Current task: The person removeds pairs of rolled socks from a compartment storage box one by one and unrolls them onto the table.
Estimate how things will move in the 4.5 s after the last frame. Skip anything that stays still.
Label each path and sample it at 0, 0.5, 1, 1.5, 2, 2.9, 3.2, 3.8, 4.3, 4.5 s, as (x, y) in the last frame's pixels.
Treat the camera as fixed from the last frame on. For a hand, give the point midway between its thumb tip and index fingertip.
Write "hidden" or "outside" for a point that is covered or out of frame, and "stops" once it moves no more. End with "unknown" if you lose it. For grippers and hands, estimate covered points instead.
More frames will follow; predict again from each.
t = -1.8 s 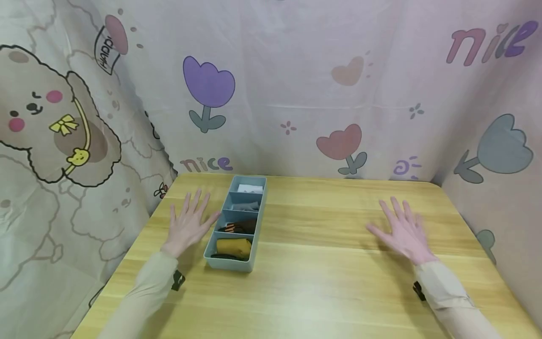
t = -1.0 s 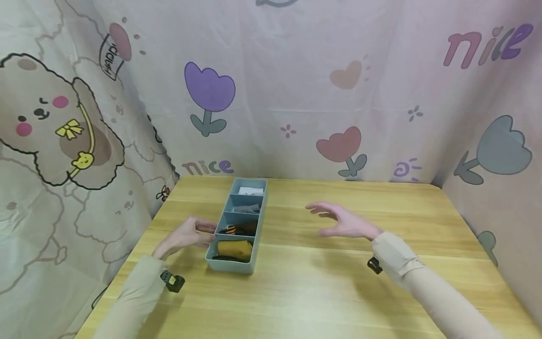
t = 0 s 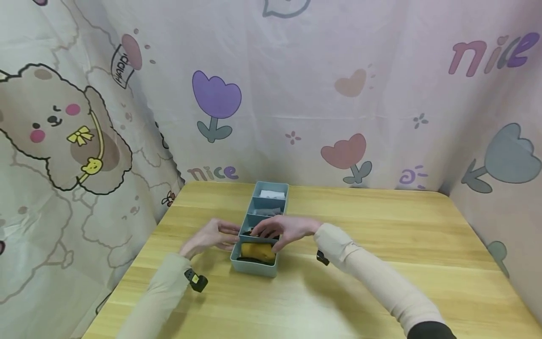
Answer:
yellow sock with striped cuff: (257, 252) (257, 252) (253, 251) (252, 251) (252, 248) (303, 245) (312, 251) (324, 252) (327, 255) (327, 258)
left hand: (234, 237) (233, 237) (233, 237) (233, 236) (233, 236) (260, 231) (292, 245) (312, 247) (317, 260) (318, 264)
right hand: (256, 246) (248, 258) (244, 262) (245, 261) (243, 254) (302, 247) (314, 255) (325, 258) stops

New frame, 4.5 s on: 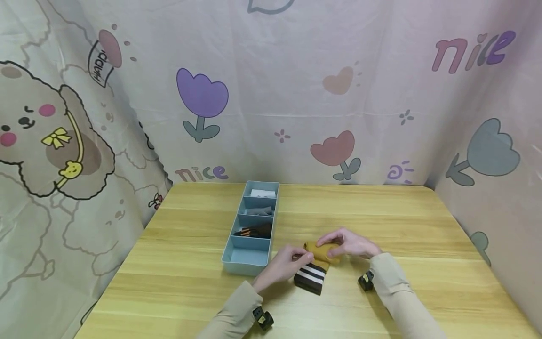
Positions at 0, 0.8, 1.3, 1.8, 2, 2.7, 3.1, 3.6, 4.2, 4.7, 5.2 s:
yellow sock with striped cuff: (318, 259) (318, 257) (319, 254) (319, 252) (319, 250) (319, 247) (320, 244) (320, 243) (321, 240) stops
right hand: (317, 253) (318, 255) (316, 241) (315, 241) (316, 238) (315, 229) (314, 224) (314, 222) (313, 212) stops

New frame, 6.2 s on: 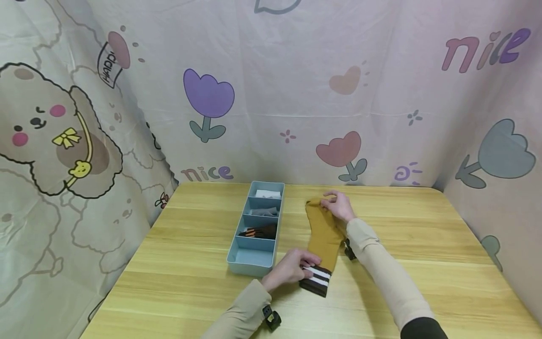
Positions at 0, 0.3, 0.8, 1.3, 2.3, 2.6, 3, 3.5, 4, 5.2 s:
yellow sock with striped cuff: (326, 237) (325, 237) (326, 237) (321, 236) (331, 235) (333, 232) (334, 230) (334, 228) (327, 226) (317, 227)
left hand: (312, 273) (312, 273) (309, 272) (311, 263) (306, 243) (310, 233) (314, 229) (314, 221) (305, 213) (294, 207)
right hand: (318, 199) (315, 202) (310, 208) (318, 211) (348, 229) (353, 237) (355, 243) (356, 251) (352, 246) (333, 252)

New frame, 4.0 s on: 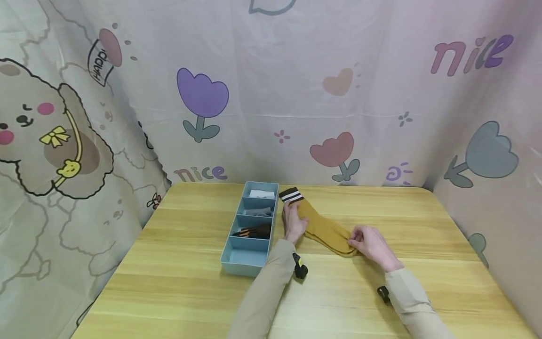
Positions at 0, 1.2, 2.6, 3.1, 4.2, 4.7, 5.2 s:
yellow sock with striped cuff: (321, 226) (311, 226) (310, 224) (320, 211) (335, 223) stops
left hand: (299, 213) (288, 207) (293, 205) (299, 197) (317, 212) stops
right hand: (346, 245) (327, 251) (327, 236) (342, 224) (356, 233) (328, 245) (327, 251)

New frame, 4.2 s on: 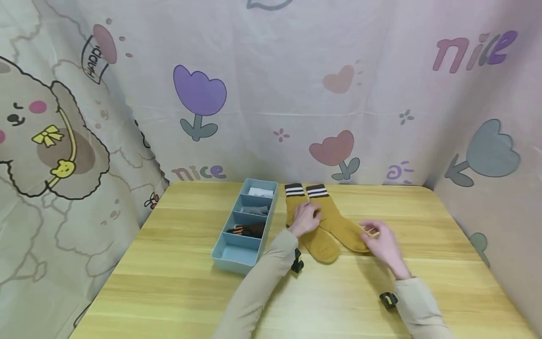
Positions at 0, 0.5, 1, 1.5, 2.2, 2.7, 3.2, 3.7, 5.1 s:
yellow sock with striped cuff: (335, 222) (336, 219) (336, 219) (336, 219) (343, 220) (351, 220) (354, 221) (365, 220) (380, 221)
yellow sock with striped cuff: (310, 236) (309, 236) (309, 236) (309, 235) (321, 237) (331, 237) (335, 237) (346, 236) (361, 237)
left hand: (316, 212) (315, 212) (314, 212) (313, 212) (323, 214) (333, 215) (336, 217) (349, 219) (365, 221)
right hand: (357, 233) (328, 245) (327, 251) (329, 251) (342, 254) (352, 255) (354, 255) (365, 253) (380, 253)

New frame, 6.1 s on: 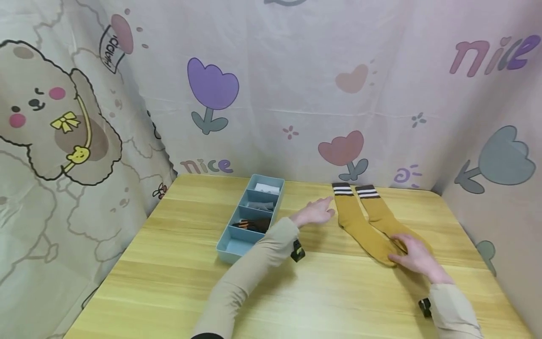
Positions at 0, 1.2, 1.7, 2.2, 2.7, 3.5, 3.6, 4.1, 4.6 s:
blue compartment storage box: (252, 221) (252, 221) (252, 221) (252, 221) (252, 221) (247, 237) (245, 237) (240, 236) (238, 235)
rolled dark brown socks with orange stripes: (253, 225) (253, 225) (253, 225) (253, 225) (253, 225) (246, 237) (245, 236) (238, 232) (250, 220)
left hand: (330, 204) (231, 207) (228, 219) (227, 223) (225, 229) (221, 235) (219, 234) (215, 231) (212, 231)
right hand: (388, 249) (358, 227) (329, 221) (300, 219) (268, 220) (233, 245) (232, 244) (227, 238) (241, 222)

